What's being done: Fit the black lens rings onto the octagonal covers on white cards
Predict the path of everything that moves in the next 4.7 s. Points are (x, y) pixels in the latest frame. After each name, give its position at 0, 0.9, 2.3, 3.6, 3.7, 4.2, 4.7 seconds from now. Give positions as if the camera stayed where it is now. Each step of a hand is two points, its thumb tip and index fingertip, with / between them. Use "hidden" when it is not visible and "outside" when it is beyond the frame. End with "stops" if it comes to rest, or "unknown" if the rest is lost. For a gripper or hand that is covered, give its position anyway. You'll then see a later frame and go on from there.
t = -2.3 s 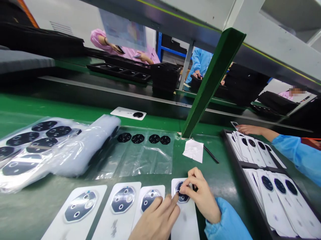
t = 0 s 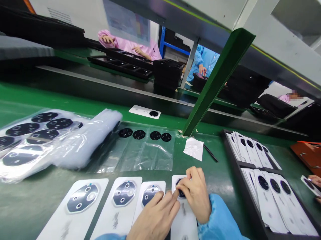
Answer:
small black lens ring: (177, 187) (196, 168) (167, 193) (150, 204) (153, 202) (150, 204) (148, 207)
right hand: (183, 181)/(179, 189) (199, 170)/(198, 167) (170, 197)/(166, 199) (158, 197)/(150, 209) (158, 196)/(152, 206) (158, 195)/(153, 208) (156, 197)/(152, 211)

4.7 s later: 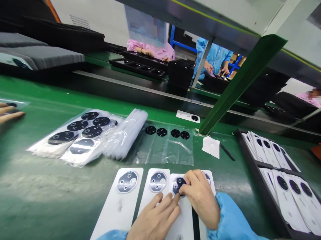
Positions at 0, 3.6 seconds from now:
small black lens ring: (180, 192) (174, 185)
left hand: (174, 210)/(176, 210) (173, 201)/(172, 199)
right hand: (185, 185)/(183, 195) (181, 180)/(176, 188)

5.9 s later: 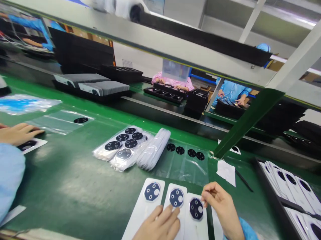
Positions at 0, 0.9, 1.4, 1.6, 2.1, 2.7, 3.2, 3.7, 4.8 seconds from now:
small black lens ring: (202, 197) (195, 183) (176, 202) (175, 203) (175, 203) (176, 202) (175, 201) (175, 200) (210, 185)
right hand: (203, 193)/(204, 195) (197, 186)/(197, 184) (183, 199)/(179, 205) (182, 199)/(177, 205) (183, 198)/(178, 204) (181, 198)/(178, 203) (181, 197)/(178, 203) (181, 197)/(177, 202) (213, 187)/(210, 184)

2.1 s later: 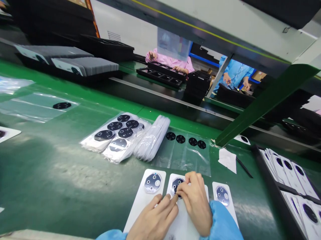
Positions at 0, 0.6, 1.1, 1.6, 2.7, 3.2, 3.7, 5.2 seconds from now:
small black lens ring: (177, 192) (178, 190) (178, 190) (177, 189) (213, 174) (219, 177) (211, 174) (174, 186)
left hand: (173, 208)/(175, 209) (171, 209)/(175, 209) (171, 208)/(175, 209) (171, 208)/(175, 209) (173, 209)/(176, 215) (168, 202)/(172, 208) (167, 196)/(171, 204) (168, 197)/(168, 202)
right hand: (185, 187)/(181, 194) (183, 186)/(181, 192) (183, 186)/(181, 192) (183, 185)/(180, 191) (218, 177)/(213, 173) (221, 175)/(219, 180) (213, 177)/(209, 174) (182, 182)/(175, 190)

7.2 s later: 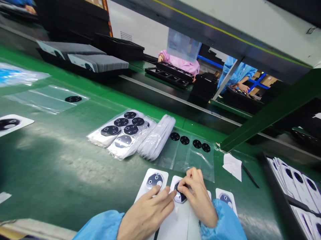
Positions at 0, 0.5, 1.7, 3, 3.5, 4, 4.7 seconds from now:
small black lens ring: (178, 187) (183, 179) (182, 184) (177, 186) (223, 160) (245, 170) (173, 188)
left hand: (168, 202)/(170, 205) (169, 201)/(171, 205) (169, 200)/(172, 206) (168, 200)/(174, 203) (167, 200)/(172, 209) (135, 210)/(143, 212) (140, 206)/(145, 209)
right hand: (183, 185)/(180, 192) (186, 179)/(184, 185) (186, 182)/(181, 189) (184, 181)/(181, 190) (225, 165)/(221, 163) (249, 170)/(239, 181) (179, 194)/(173, 193)

